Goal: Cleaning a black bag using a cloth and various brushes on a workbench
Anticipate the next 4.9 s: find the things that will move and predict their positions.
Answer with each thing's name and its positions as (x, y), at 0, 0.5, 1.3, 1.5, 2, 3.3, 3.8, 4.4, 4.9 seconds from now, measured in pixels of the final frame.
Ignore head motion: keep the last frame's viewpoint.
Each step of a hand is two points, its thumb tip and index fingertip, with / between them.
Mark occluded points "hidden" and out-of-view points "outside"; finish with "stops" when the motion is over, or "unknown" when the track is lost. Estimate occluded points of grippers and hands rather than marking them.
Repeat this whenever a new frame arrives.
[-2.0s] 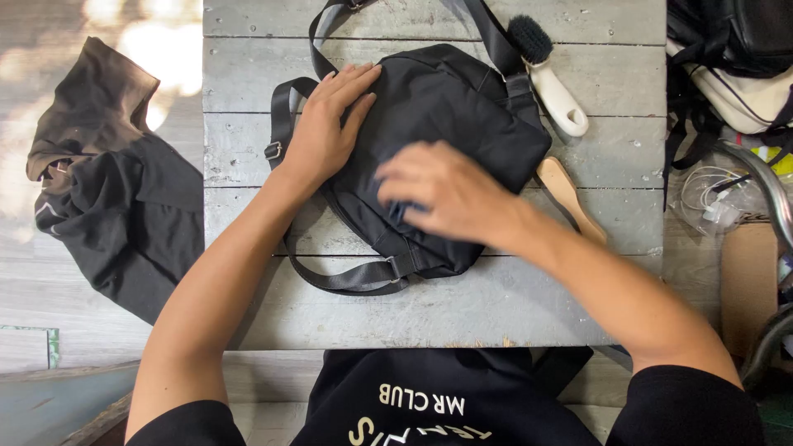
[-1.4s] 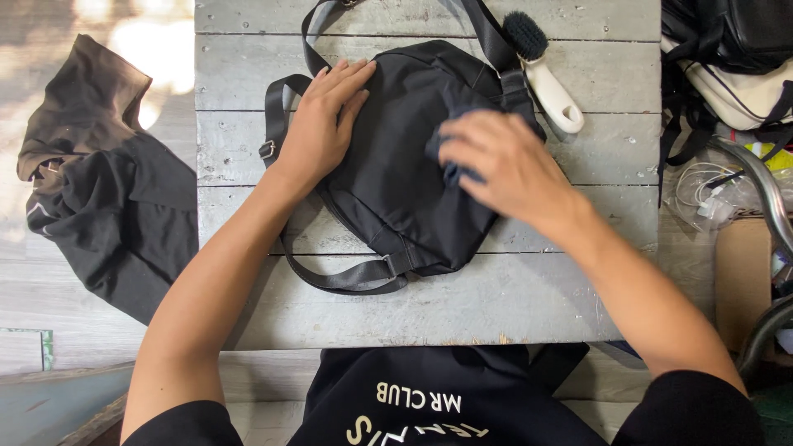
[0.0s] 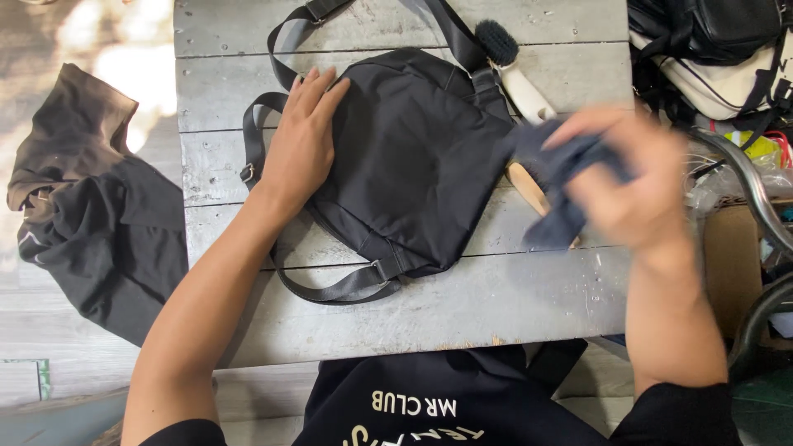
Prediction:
black bag with straps: (406, 159) (406, 158) (360, 126) (358, 124) (360, 130) (358, 134) (359, 130) stops
dark blue cloth: (564, 173) (600, 79) stops
wooden brush: (530, 191) (530, 191) (543, 203) (522, 154) (509, 125) (498, 130) (512, 124) (460, 174) (473, 152)
left hand: (316, 115)/(345, 81) (414, 204)/(432, 148) (386, 124)/(368, 28) (388, 112)/(359, 18) (414, 174)/(379, 131) (392, 184)/(388, 150) (420, 160)/(403, 138) (412, 153)/(405, 128) (407, 163)/(406, 129)
right hand: (580, 166)/(557, 140) (579, 94)/(604, 58) (530, 220)/(582, 234) (526, 176)/(546, 186) (522, 145)/(526, 153) (500, 149)/(517, 146) (507, 143)/(511, 132) (467, 182)/(436, 155) (481, 161)/(455, 131)

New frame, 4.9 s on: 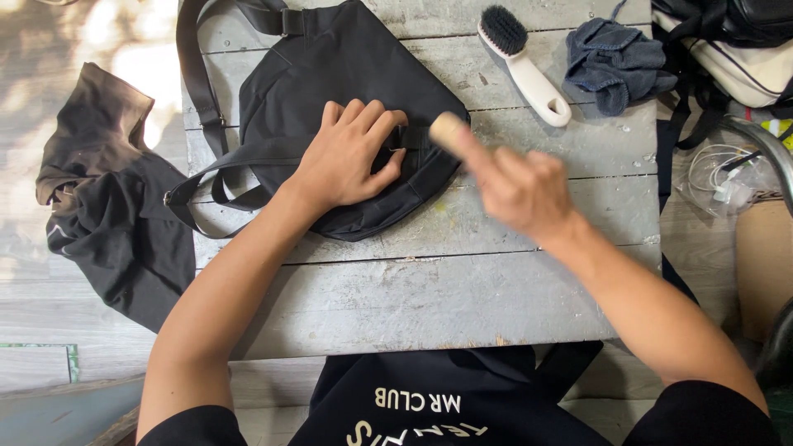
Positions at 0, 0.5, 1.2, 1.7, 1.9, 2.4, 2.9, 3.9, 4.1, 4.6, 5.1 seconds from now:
wooden brush: (465, 146) (429, 169) (448, 165) (463, 133) (440, 164) (401, 217) (404, 217) (453, 144) (387, 235) (427, 178) (481, 82)
left hand: (406, 157)/(405, 121) (392, 161)/(389, 131) (387, 149)/(379, 134) (381, 148)/(368, 132) (364, 141)/(343, 122) (376, 75)/(362, 109) (385, 117)/(365, 109) stops
right hand: (481, 155)/(453, 124) (437, 187)/(419, 154) (464, 170)/(432, 146) (473, 158)/(453, 124) (472, 166)/(433, 156) (432, 213)/(388, 212) (439, 216)/(394, 210) (468, 158)/(450, 135) (422, 232)/(377, 232) (440, 178)/(418, 167) (490, 102)/(482, 72)

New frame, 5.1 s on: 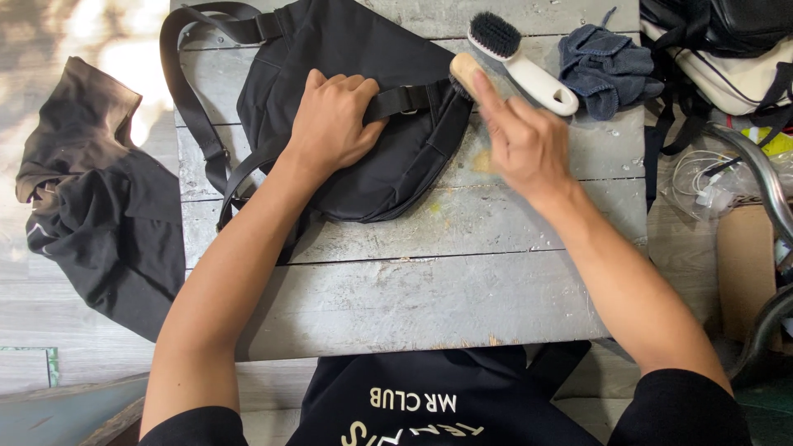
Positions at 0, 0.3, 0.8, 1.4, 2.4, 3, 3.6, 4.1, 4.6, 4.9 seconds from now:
wooden brush: (477, 84) (479, 84) (459, 109) (440, 123) (459, 108) (445, 130) (480, 92) (440, 134) (468, 102) (445, 123)
left hand: (381, 118)/(362, 107) (373, 116)/(364, 107) (382, 115)/(361, 117) (379, 129)/(357, 121) (384, 125)/(370, 120) (407, 124)/(387, 96) (397, 100)/(393, 95) (388, 99)/(390, 99) (388, 98)/(394, 95) (398, 111)/(401, 83)
right hand: (485, 104)/(478, 75) (492, 107)/(486, 76) (476, 119)/(457, 98) (453, 133)/(443, 110) (470, 127)/(448, 93) (463, 146)/(442, 110) (484, 119)/(470, 80) (453, 154)/(431, 122) (479, 120)/(461, 81) (457, 144)/(437, 110)

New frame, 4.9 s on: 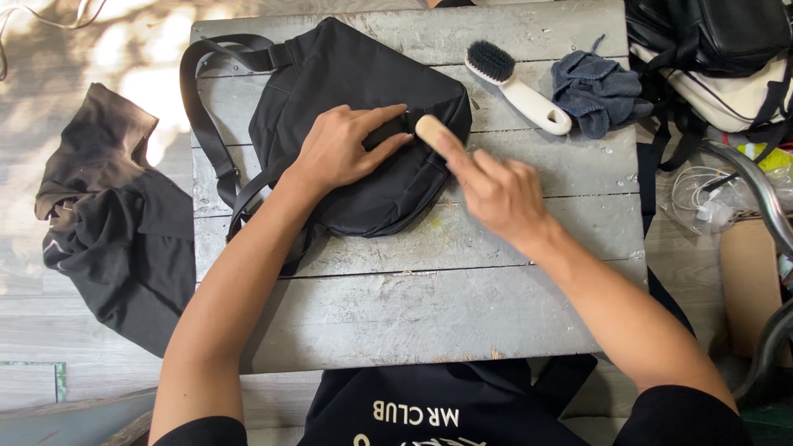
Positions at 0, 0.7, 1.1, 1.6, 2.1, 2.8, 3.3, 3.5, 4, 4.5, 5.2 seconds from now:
wooden brush: (445, 144) (439, 153) (460, 127) (449, 129) (454, 124) (454, 124) (478, 107) (450, 133) (483, 105) (456, 132) (468, 125)
right hand: (457, 163)/(437, 132) (450, 171)/(429, 141) (471, 144)/(450, 109) (457, 152)/(440, 115) (464, 146)/(445, 112) (459, 145)/(444, 108) (480, 130)/(472, 91) (456, 155)/(442, 121) (491, 127)/(481, 88) (463, 153)/(447, 118) (477, 147)/(459, 110)

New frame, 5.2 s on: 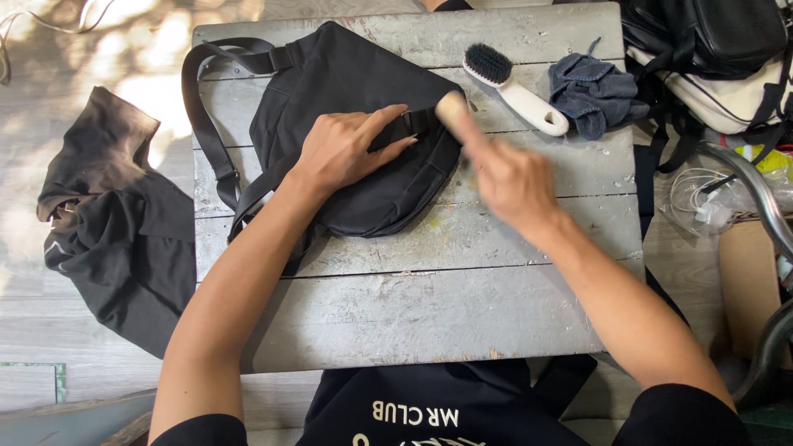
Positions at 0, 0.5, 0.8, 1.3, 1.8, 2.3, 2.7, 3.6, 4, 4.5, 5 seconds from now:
black bag with straps: (356, 129) (355, 128) (361, 129) (352, 130) (352, 142) (349, 145) (369, 143) (358, 155) (366, 159) (365, 160) (347, 125)
wooden brush: (465, 125) (468, 141) (496, 121) (482, 125) (489, 123) (486, 123) (485, 122) (484, 120) (486, 129) (475, 159) (508, 131)
left hand: (405, 138)/(404, 106) (403, 139)/(399, 112) (324, 60)/(286, 32) (294, 62)/(267, 54) (278, 88)/(252, 90) (295, 119)/(305, 86) (331, 185)/(358, 131) (472, 157)/(465, 83) (351, 111)/(346, 74) (372, 124)/(378, 70) (288, 119)/(238, 127)
right hand: (473, 147)/(456, 110) (471, 159)/(457, 119) (504, 138)/(502, 140) (496, 145)/(502, 156) (501, 141)/(509, 152) (498, 141)/(506, 152) (498, 141)/(506, 152) (500, 139)/(502, 151) (499, 149)/(504, 163) (437, 221)/(472, 210) (471, 178)/(501, 168)

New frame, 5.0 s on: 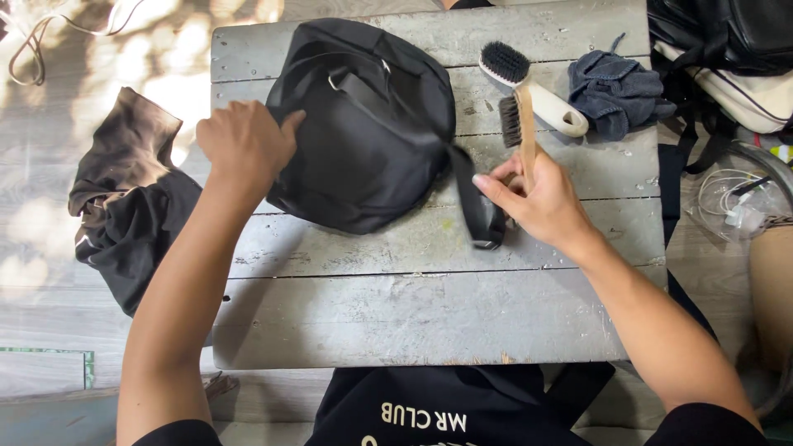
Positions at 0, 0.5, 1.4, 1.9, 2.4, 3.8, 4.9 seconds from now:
black bag with straps: (359, 126) (358, 131) (381, 140) (383, 141) stops
wooden brush: (523, 134) (509, 175) (482, 165) (484, 153) (484, 152) (445, 200) (456, 197)
left hand: (301, 120)/(252, 128) (344, 156)/(349, 93) (396, 265)/(400, 214) (372, 234)/(364, 230) (369, 186)/(361, 158) (264, 119)/(312, 126) (377, 203)/(382, 186)
right hand: (484, 182)/(515, 172) (478, 193)/(495, 184) (459, 203)/(489, 190) (468, 200)/(489, 187) (465, 199)/(488, 189) (444, 208)/(459, 199) (440, 210)/(466, 198)

